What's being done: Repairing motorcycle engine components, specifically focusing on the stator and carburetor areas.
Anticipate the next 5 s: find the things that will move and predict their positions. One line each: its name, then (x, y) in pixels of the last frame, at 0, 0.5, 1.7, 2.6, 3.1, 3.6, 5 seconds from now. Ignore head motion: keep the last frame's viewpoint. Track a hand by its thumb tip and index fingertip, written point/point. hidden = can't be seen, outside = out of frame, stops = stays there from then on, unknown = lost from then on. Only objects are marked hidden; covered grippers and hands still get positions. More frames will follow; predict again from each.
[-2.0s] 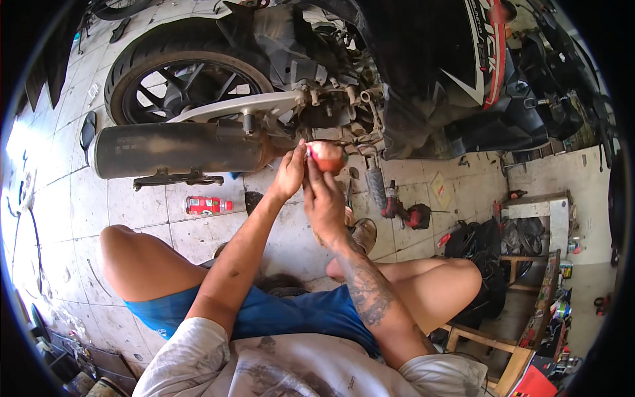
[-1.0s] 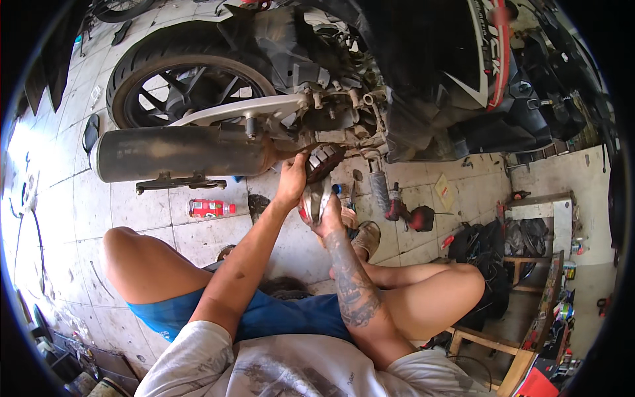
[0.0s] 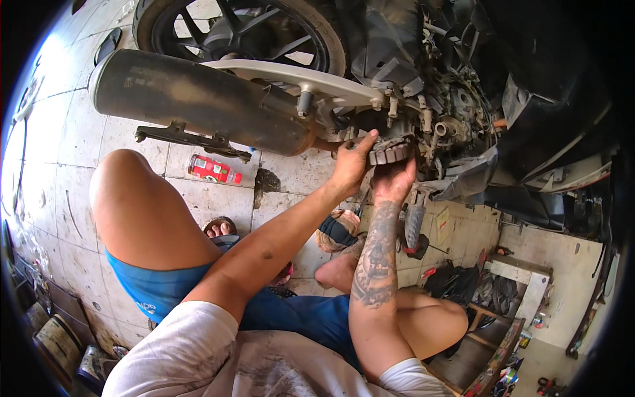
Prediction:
round stator with copper coils: (391, 153) (387, 132) (402, 123) stops
left hand: (377, 134)/(374, 133) (384, 136)/(384, 128) (392, 113)/(391, 115) (387, 109)/(385, 112) (386, 108)/(388, 112) (388, 108)/(390, 117) (385, 106)/(384, 114)
right hand: (414, 152)/(404, 137) (422, 140)/(414, 132) (424, 124)/(411, 116) (424, 123)/(411, 112) (425, 123)/(410, 113) (422, 122)/(411, 112) (418, 123)/(410, 111)

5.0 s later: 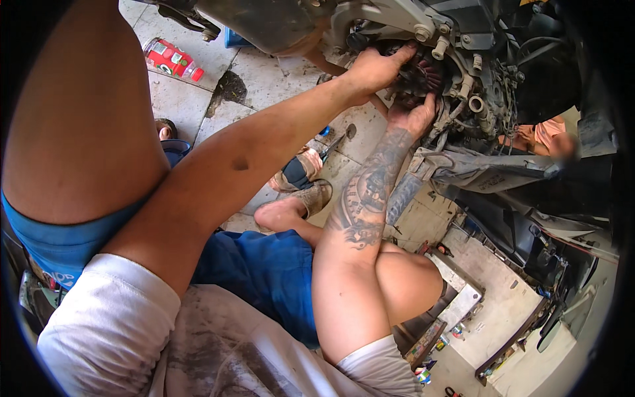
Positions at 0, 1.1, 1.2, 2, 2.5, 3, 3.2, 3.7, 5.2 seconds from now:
left hand: (413, 49)/(403, 60) (418, 50)/(401, 68) (419, 50)/(403, 65) (427, 66)/(411, 60) (422, 66)/(399, 70) (429, 65)/(406, 61) (425, 63)/(409, 64) (421, 61)/(409, 64) (428, 53)/(409, 58)

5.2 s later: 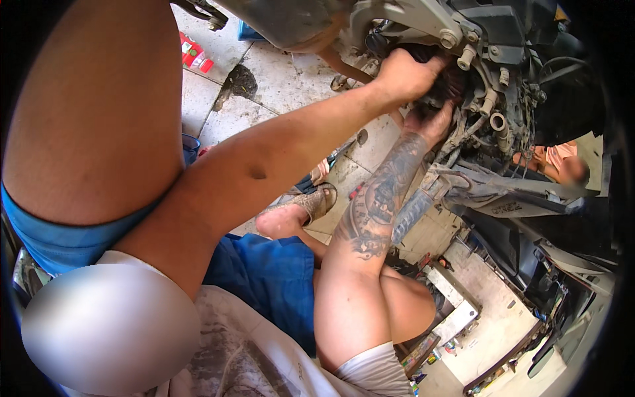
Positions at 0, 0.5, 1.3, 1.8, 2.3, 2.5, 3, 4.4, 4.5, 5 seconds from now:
left hand: (450, 64)/(430, 67) (464, 80)/(435, 71) (466, 68)/(448, 70) (463, 66)/(445, 62) (464, 76)/(439, 65) (455, 67)/(433, 66) (446, 62)/(427, 62) (447, 64)/(438, 67) (451, 71)/(446, 71) (456, 77)/(444, 77)
right hand: (455, 98)/(447, 83) (441, 93)/(441, 88) (448, 98)/(450, 95) (450, 96)/(448, 91) (454, 96)/(447, 87) (449, 92)/(439, 86) (451, 95)/(446, 103) (431, 96)/(454, 93) (439, 94)/(455, 88) (446, 91)/(449, 92)

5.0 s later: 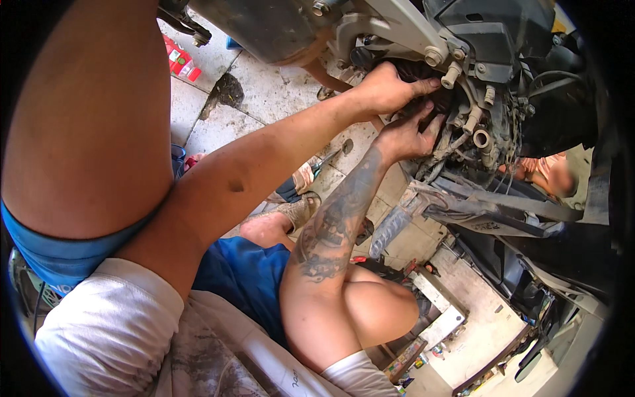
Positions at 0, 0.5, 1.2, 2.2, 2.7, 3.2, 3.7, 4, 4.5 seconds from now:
left hand: (439, 88)/(428, 88) (433, 77)/(415, 73) (431, 75)/(410, 71) (438, 78)/(415, 77) (440, 79)/(413, 71) (442, 85)/(415, 73) (435, 100)/(413, 94) (394, 141)/(391, 145) (403, 173)/(414, 168)
right hand: (429, 101)/(433, 102) (442, 85)/(433, 102) (453, 83)/(422, 93) (444, 81)/(415, 94) (433, 123)/(453, 123) (393, 101)/(451, 118) (374, 137)/(389, 130) (327, 249)/(331, 232) (509, 282)/(508, 269)

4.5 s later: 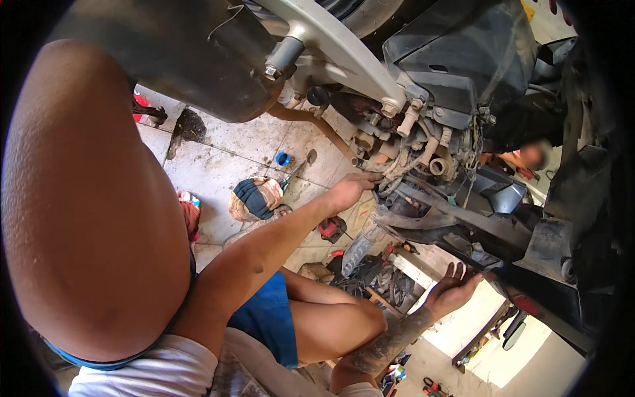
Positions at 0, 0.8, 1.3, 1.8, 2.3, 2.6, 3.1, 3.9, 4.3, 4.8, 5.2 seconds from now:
left hand: (367, 185)/(378, 177) (383, 193)/(392, 185) (392, 180)/(381, 179) (403, 187)/(383, 169) (396, 180)/(382, 178) (396, 189)/(385, 181) (394, 179)/(397, 167) (360, 158)/(355, 146) (384, 165)/(369, 153) (403, 166)/(375, 158) (395, 164)/(376, 157)
right hand: (476, 274)/(475, 260) (488, 263)/(486, 249) (483, 266)/(487, 257) (488, 264)/(484, 259) (489, 265)/(487, 258) (490, 265)/(489, 251) (481, 261)/(480, 245) (481, 261)/(480, 242) stops

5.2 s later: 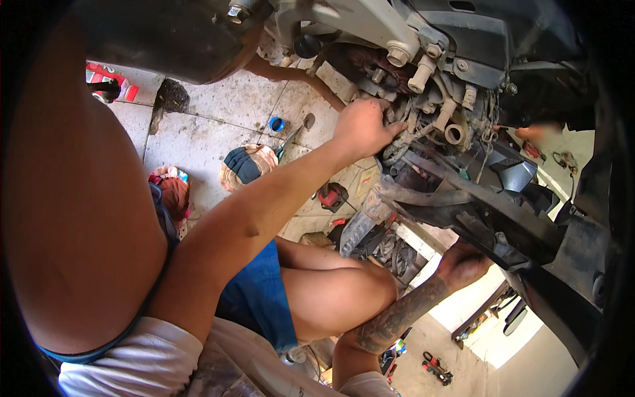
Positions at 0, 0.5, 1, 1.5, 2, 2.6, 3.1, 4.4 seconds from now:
dark blue and beige rag: (247, 166) (247, 166) (250, 164) (361, 331) (381, 272) (348, 337) outside (509, 366)
left hand: (402, 131)/(380, 122) (379, 114)/(368, 110) (246, 186)/(244, 181) (366, 268)/(368, 276) (348, 237)/(351, 245) (371, 345)/(339, 337) outside (504, 396)/(518, 386)
right hand: (496, 247)/(496, 224) (495, 252)/(495, 231) (451, 274)/(454, 265) (345, 298)/(375, 280) (379, 282)/(414, 259) (332, 357)/(356, 315) outside/(492, 395) (296, 373)/(284, 370)

